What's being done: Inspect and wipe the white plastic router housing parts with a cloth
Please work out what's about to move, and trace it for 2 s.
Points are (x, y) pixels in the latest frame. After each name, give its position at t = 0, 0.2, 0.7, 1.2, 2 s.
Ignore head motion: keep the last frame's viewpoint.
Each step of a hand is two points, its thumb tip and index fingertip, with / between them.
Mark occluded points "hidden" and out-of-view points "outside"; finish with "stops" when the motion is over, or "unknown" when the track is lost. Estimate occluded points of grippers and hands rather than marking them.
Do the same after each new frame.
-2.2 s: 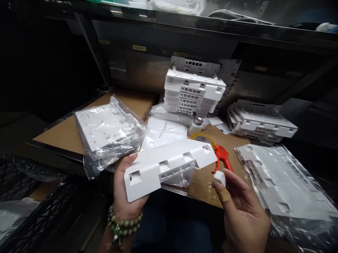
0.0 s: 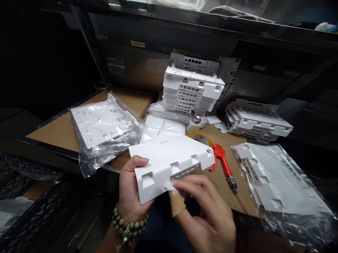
white plastic router housing: (171, 163) (165, 162) (168, 162) (171, 162) (164, 164)
small white wiping pad: (170, 186) (160, 184) (193, 191) (228, 185) (164, 187)
right hand: (176, 191)/(173, 186) (168, 189)/(163, 185) (194, 194)/(194, 192) (226, 189)/(229, 180) (173, 192)/(168, 185)

